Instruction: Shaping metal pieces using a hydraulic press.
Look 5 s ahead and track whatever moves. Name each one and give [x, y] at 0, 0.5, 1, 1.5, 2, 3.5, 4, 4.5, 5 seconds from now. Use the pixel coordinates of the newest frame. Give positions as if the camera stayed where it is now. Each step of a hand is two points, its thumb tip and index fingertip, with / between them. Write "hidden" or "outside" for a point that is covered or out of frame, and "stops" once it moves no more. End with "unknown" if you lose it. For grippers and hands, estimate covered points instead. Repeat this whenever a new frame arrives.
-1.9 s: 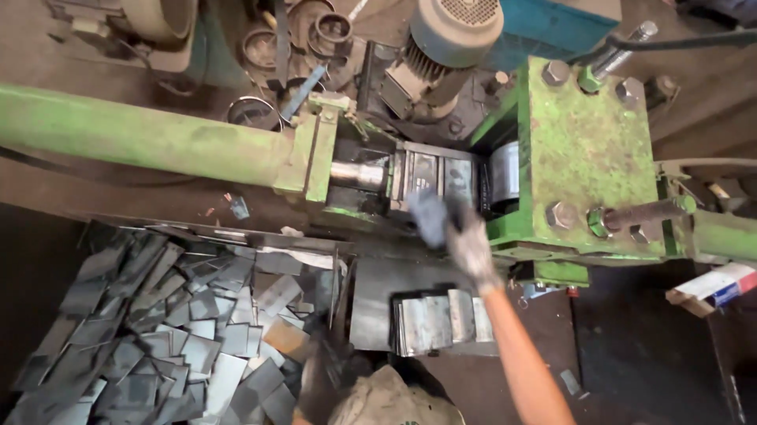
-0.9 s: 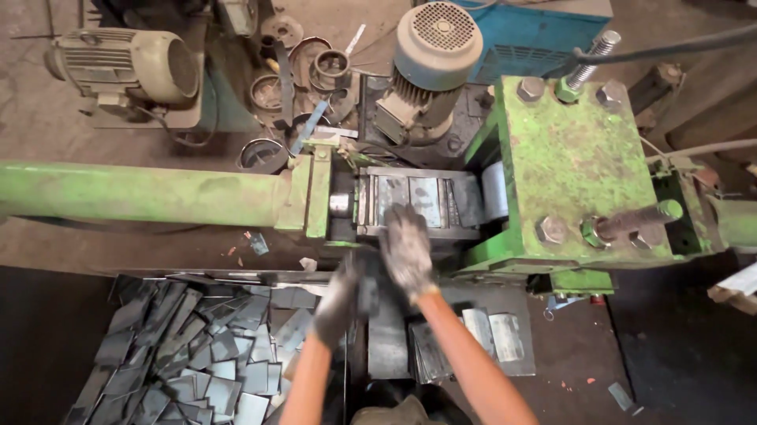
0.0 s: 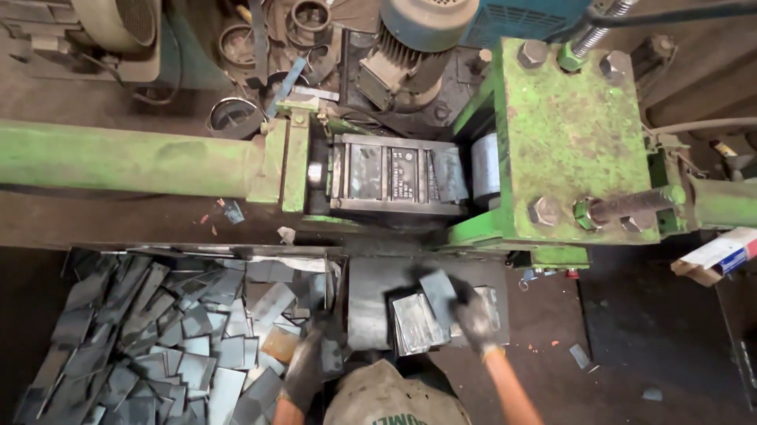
grey rectangular metal plate: [439, 295] [436, 310] stops
grey rectangular metal plate: [448, 174] [448, 174] [405, 201] [511, 294] [488, 299] [483, 304] stops
blue-grey metal plate: [330, 351] [336, 347] [333, 350] [344, 344] [386, 309] [419, 180] stops
blue-grey metal plate: hidden hidden hidden hidden hidden [417, 224] [432, 170] [466, 189] [466, 189]
grey metal plate: hidden hidden hidden hidden hidden [366, 283] [328, 342] [353, 358] [384, 417]
left hand: [322, 322]/[334, 322] [333, 320]/[338, 320] [322, 321]/[333, 321] [331, 318]/[344, 320] [368, 296]/[379, 288] [359, 265]/[359, 245] [320, 323]/[325, 312] [340, 342]/[348, 329] [366, 401]/[372, 386]
right hand: [450, 299]/[446, 276] [423, 220]/[440, 202] [426, 208]/[421, 176] [522, 300]/[516, 285] [504, 298]/[502, 290] [423, 223]/[431, 208] [414, 195]/[422, 170] [420, 291]/[420, 274] [534, 271]/[541, 267]

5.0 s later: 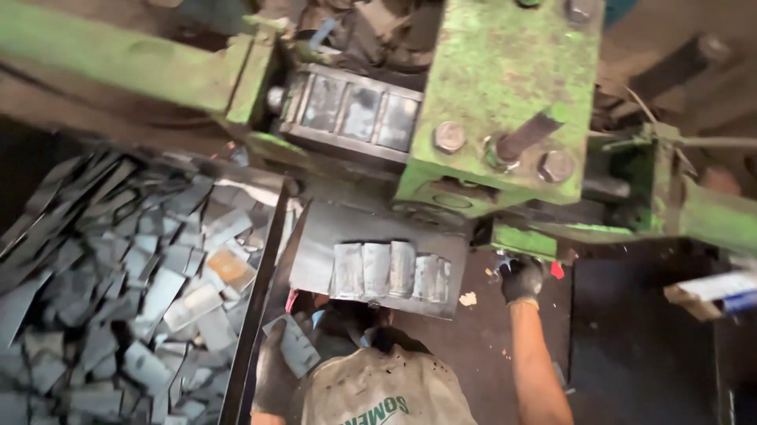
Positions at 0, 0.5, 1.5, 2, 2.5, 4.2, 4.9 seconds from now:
blue-grey metal plate: [399, 123] [399, 123] hidden hidden hidden [526, 209] [440, 282]
grey metal plate: [293, 345] [311, 335] [202, 263] [262, 299] [292, 306] hidden hidden
left hand: [279, 324]/[292, 315] [290, 317]/[313, 307] [202, 263]/[213, 251] [150, 273]/[163, 236] [147, 223]/[179, 219] [242, 341]/[259, 350] [439, 275]/[436, 258]
right hand: [503, 265]/[511, 261] [382, 295]/[363, 288] [209, 271]/[214, 258] [266, 310]/[274, 292] [300, 304]/[321, 282] [535, 228]/[541, 206] [456, 303]/[453, 280]

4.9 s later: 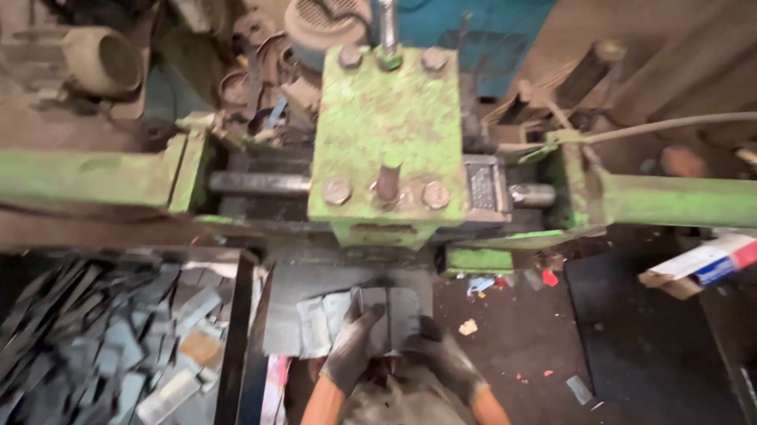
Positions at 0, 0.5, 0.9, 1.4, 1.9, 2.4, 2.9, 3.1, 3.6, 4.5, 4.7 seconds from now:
blue-grey metal plate: [470, 159] [470, 159] [492, 183] [380, 297] hidden hidden hidden hidden hidden hidden hidden
grey metal plate: hidden [540, 183] [527, 184] [508, 186] stops
grey metal plate: hidden hidden hidden [303, 381] [477, 236] [484, 187] stops
grey metal plate: hidden hidden hidden hidden [348, 324] [297, 385] [267, 420] [274, 399] [439, 268] [460, 181] [460, 181]
right hand: [414, 331]/[411, 309] [505, 195]/[514, 183] [496, 191]/[504, 176] [361, 310]/[362, 300] [487, 247]/[487, 243] [449, 220]/[454, 210] [442, 280]/[435, 280] [339, 320]/[340, 307] [444, 289]/[448, 277] [457, 285]/[461, 279] [451, 293]/[455, 284]

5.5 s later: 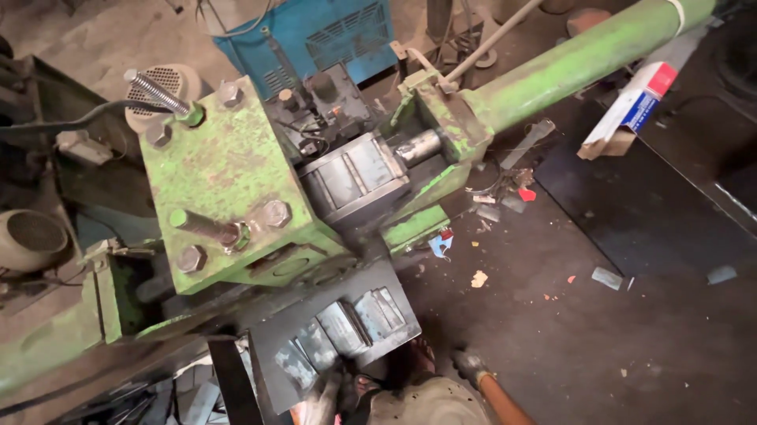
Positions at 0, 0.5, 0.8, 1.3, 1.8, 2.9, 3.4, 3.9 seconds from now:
left hand: [333, 374]/[339, 365] [334, 378]/[340, 373] [335, 380]/[342, 374] [335, 382]/[343, 376] [334, 388]/[342, 383] outside outside outside
right hand: [451, 351]/[450, 352] [448, 367]/[447, 362] [448, 374]/[448, 368] [453, 355]/[456, 352] [448, 352]/[450, 351] outside/[260, 418] outside [185, 423]/[203, 411]

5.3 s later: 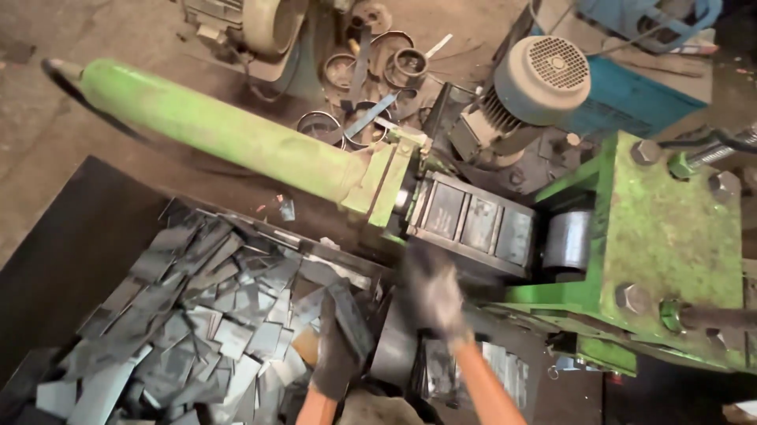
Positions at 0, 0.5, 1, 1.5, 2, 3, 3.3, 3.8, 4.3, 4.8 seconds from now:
grey metal plate: [445, 210] [461, 246] [440, 353] [444, 354] [444, 354] [444, 354] [444, 354] [444, 354] [444, 354] hidden
grey metal plate: [479, 223] [479, 223] [479, 223] [512, 199] [477, 343] [485, 355] [485, 355] [485, 355] [485, 355] hidden
grey metal plate: [515, 236] [515, 236] [515, 236] [515, 236] [515, 236] [498, 353] [504, 364] [492, 362] [492, 362] hidden
light blue metal plate: [350, 319] [356, 321] [433, 206] [459, 197] stops
light blue metal plate: hidden hidden hidden [374, 313] [465, 217] [493, 209] stops
light blue metal plate: hidden hidden hidden hidden hidden [499, 247] [537, 222] [538, 235] stops
left hand: [326, 295]/[362, 289] [350, 310]/[365, 307] [419, 200]/[418, 199] [375, 296]/[385, 300] [457, 206]/[460, 207] [490, 231]/[467, 219] [521, 219]/[508, 200] [519, 259]/[522, 230] [421, 377]/[416, 358] [462, 338]/[415, 314]
right hand: [406, 268]/[407, 254] [472, 252]/[481, 232] [440, 344]/[461, 324] [485, 223]/[501, 200] [470, 353]/[483, 337] [502, 347]/[505, 328] [489, 352]/[512, 341] [517, 355]/[528, 344] [559, 354]/[558, 346] [571, 358]/[565, 341]

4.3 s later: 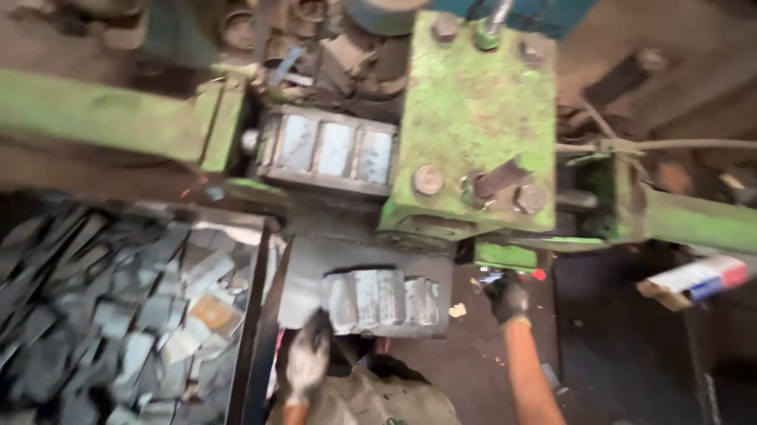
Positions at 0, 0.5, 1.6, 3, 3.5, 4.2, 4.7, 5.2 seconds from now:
light blue metal plate: [376, 158] [376, 158] hidden hidden hidden hidden [533, 168] [402, 287]
small bunch of metal plates: hidden hidden hidden [256, 298] [366, 319] [410, 318] [381, 345] [326, 342]
left hand: [325, 323]/[323, 306] [379, 281]/[334, 267] [85, 203]/[84, 200] [217, 281]/[284, 273] [324, 289]/[366, 265] [366, 288]/[418, 278] [360, 308]/[387, 297] [312, 321]/[322, 305]

